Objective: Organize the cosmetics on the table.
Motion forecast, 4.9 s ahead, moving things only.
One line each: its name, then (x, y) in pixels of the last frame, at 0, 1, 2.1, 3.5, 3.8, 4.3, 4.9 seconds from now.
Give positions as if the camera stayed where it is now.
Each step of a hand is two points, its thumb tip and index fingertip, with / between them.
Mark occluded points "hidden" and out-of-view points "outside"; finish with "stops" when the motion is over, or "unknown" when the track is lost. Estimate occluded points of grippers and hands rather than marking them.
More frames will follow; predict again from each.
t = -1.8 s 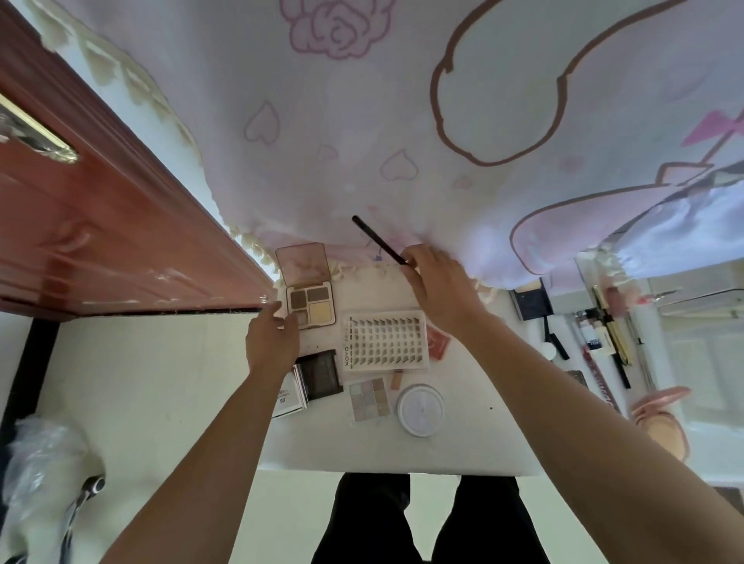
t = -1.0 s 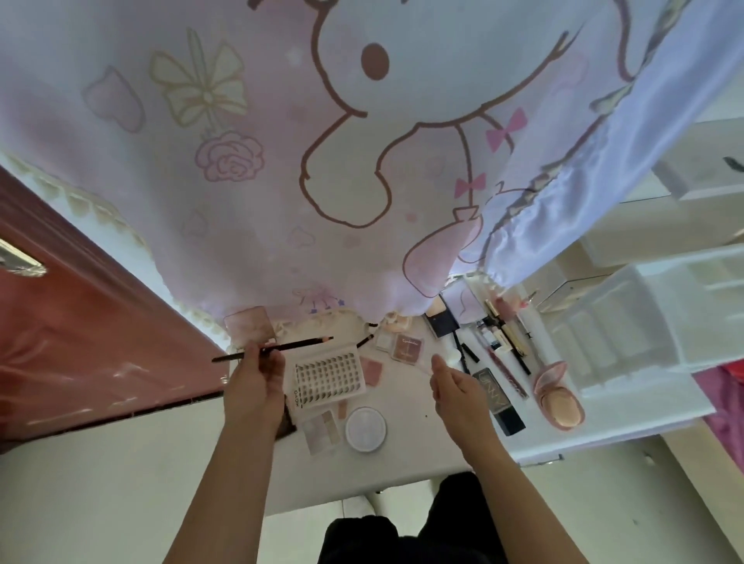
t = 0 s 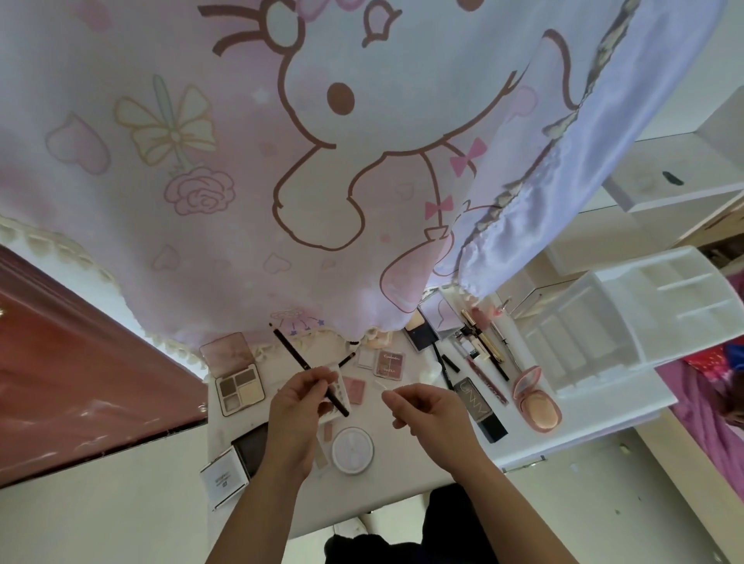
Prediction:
black wooden eyebrow pencil: (309, 370) (351, 372) (454, 409) (466, 379) stops
black eyeliner pen: (346, 359) (346, 359) (346, 359) (346, 359) (342, 363) (344, 352) (405, 376)
black eyeliner cap: hidden hidden hidden hidden hidden (328, 343) (389, 362)
round white powder jar: (351, 451) (351, 451) (351, 451) (349, 450) (324, 455) (323, 454) hidden
left hand: (324, 388)/(331, 375) (390, 372)/(368, 361) (490, 424)/(476, 421) (352, 477)/(346, 437) (338, 475)/(332, 436) (339, 467)/(328, 432) (377, 357)/(381, 349)
right hand: (386, 394)/(387, 403) (456, 403)/(453, 409) (500, 455)/(493, 458) (391, 403)/(382, 387) (366, 379)/(349, 353) (360, 356)/(366, 361) (430, 382)/(420, 395)

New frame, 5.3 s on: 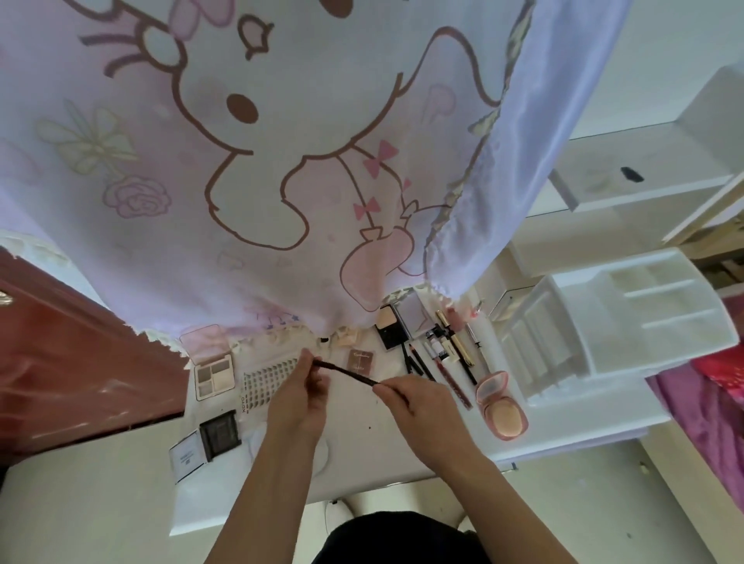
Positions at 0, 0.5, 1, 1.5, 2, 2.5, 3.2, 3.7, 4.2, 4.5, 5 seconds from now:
black eyeliner pen: (355, 376) (393, 381) (394, 372) (440, 412) (397, 403) (418, 403) stops
black eyeliner cap: (323, 364) (305, 358) (332, 372) (365, 422) (353, 428) (391, 427) (406, 405) (406, 405) (406, 405) (406, 405) hidden
small pink blush compact: (317, 384) (317, 384) (317, 384) (317, 384) (317, 384) (317, 384) (317, 384) (317, 384) (325, 402) (316, 399) (304, 399)
left hand: (312, 353)/(313, 358) (300, 363)/(302, 361) (325, 383)/(322, 372) (363, 437)/(360, 420) (353, 434)/(355, 426) (391, 422)/(388, 417) (379, 406)/(380, 406) (305, 475)/(308, 445) (298, 469)/(303, 441) (288, 418)/(291, 404) (293, 404)/(297, 382)
right hand: (378, 386)/(376, 396) (404, 387)/(400, 385) (418, 382)/(407, 390) (445, 436)/(440, 436) (395, 412)/(395, 422) (417, 412)/(428, 418) (426, 422)/(429, 430) (333, 395)/(333, 376) (324, 418)/(332, 405) (312, 419)/(321, 403) (307, 422)/(305, 402)

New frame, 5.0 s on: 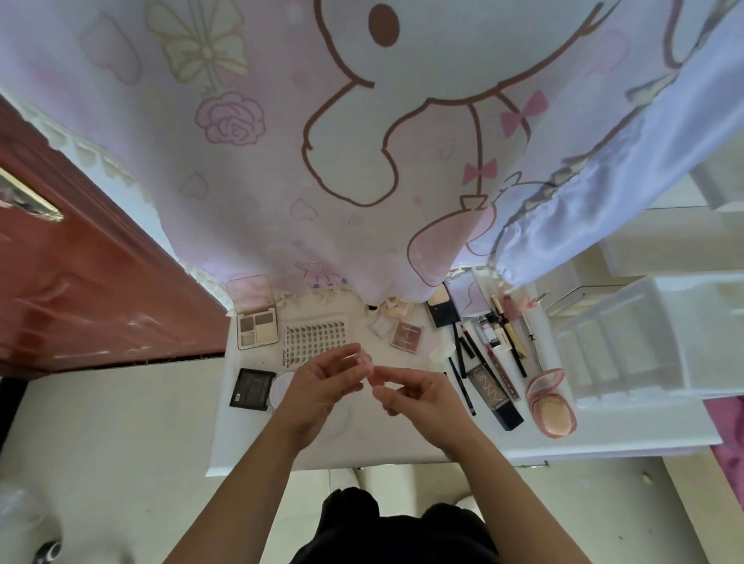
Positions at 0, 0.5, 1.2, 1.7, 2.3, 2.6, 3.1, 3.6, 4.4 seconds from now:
small pink blush compact: (369, 367) (379, 367) (400, 358) (411, 375) (398, 373) (403, 362) (397, 363) (393, 358) (385, 352)
left hand: (363, 372)/(363, 350) (373, 353)/(381, 347) (404, 389)/(396, 345) (425, 416)/(398, 377) (397, 353)/(392, 345) (377, 343)/(387, 340) (386, 331)/(405, 339) (390, 335)/(405, 354) (379, 329)/(394, 337)
right hand: (377, 392)/(373, 371) (384, 382)/(381, 372) (423, 363)/(412, 339) (419, 382)/(411, 346) (408, 383)/(410, 353) (419, 372)/(421, 341) (412, 369)/(410, 351) (403, 385)/(399, 363) (428, 338)/(411, 322)

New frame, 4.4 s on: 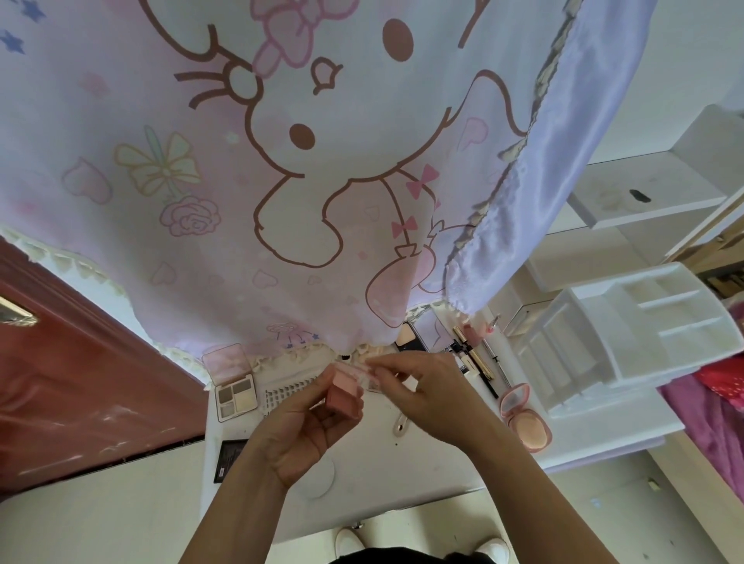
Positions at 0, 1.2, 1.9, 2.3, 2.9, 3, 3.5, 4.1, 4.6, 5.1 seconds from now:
small pink blush compact: (345, 392) (273, 420) (277, 375) stops
false eyelash tray: (288, 397) (289, 392) (312, 386) (327, 364) (329, 377) (322, 388) (318, 393) (314, 387) stops
peach lip gloss tube: hidden (309, 422) (309, 422) (309, 422) (261, 380) (254, 384) (314, 394) (395, 389) (399, 393) (392, 401)
left hand: (337, 372)/(354, 378) (261, 409)/(265, 404) (264, 374)/(263, 371) (280, 378)/(278, 382) (261, 392)/(265, 392) (250, 401)/(257, 397) (293, 396)/(295, 391) (378, 371)/(383, 374) (375, 374)/(378, 378) (366, 378)/(370, 382)
right hand: (379, 372)/(364, 360) (315, 390)/(316, 391) (342, 391)/(338, 395) (354, 380)/(348, 384) (352, 393)/(347, 394) (344, 401)/(341, 404) (357, 367)/(335, 392) (403, 388)/(411, 417) (409, 396)/(409, 394) (405, 392)/(394, 421)

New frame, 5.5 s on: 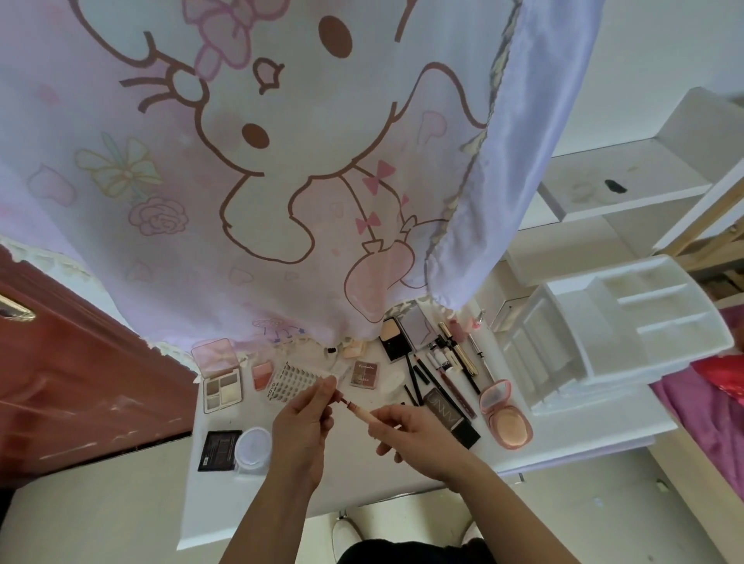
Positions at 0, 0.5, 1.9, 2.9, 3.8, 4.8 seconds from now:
false eyelash tray: (294, 383) (294, 383) (262, 396) stops
peach lip gloss tube: (362, 414) (423, 438) (412, 436) stops
small white tube with black cap: (332, 351) (332, 351) (332, 351) (325, 342) (314, 406) (372, 391)
flat peach cosmetic tube: (353, 349) (353, 349) (353, 349) (356, 349) (329, 365) (329, 365)
left hand: (336, 383)/(338, 387) (366, 420)/(365, 416) (313, 391)/(306, 373) (326, 347)/(320, 342) (303, 411)/(308, 402) (345, 367)/(342, 414)
right hand: (370, 420)/(364, 419) (429, 455)/(423, 448) (366, 312)/(383, 300) (361, 346)/(367, 334) (331, 393)/(330, 429) (377, 360)/(372, 396)

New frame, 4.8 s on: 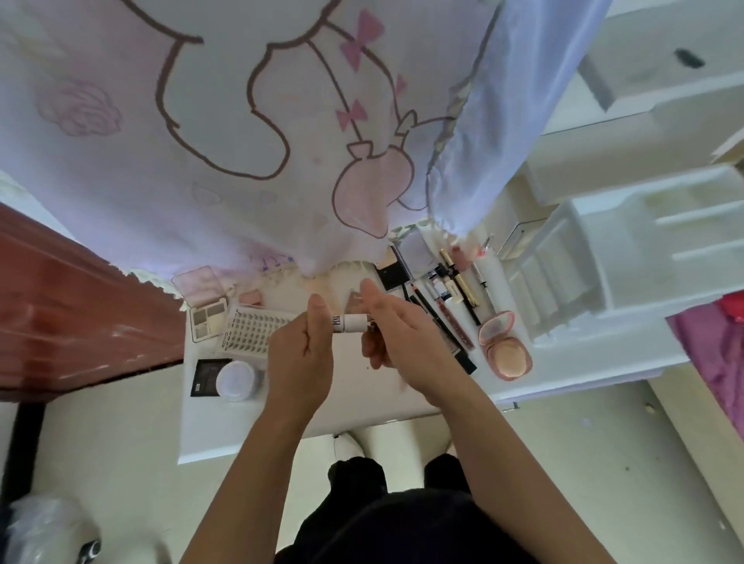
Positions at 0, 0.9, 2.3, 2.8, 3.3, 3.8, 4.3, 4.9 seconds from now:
small white tube with black cap: (352, 323) (346, 306) (373, 283) stops
small square red-brown eyeshadow palette: (357, 303) (357, 303) (357, 303) (361, 306) (319, 312) (286, 311) (297, 333) (321, 348)
left hand: (320, 297)/(319, 349) (293, 272)/(298, 322) (379, 281)/(362, 280) (349, 319)/(362, 296) (320, 329)/(311, 295) (271, 315)/(287, 298) (273, 321)/(286, 308) (294, 351)/(303, 343)
right hand: (357, 289)/(354, 328) (365, 321)/(362, 295) (392, 333)/(397, 326) (396, 347)/(400, 339) (342, 323)/(341, 306) (289, 323)/(294, 311) (322, 314)/(318, 310) (370, 304)/(352, 309)

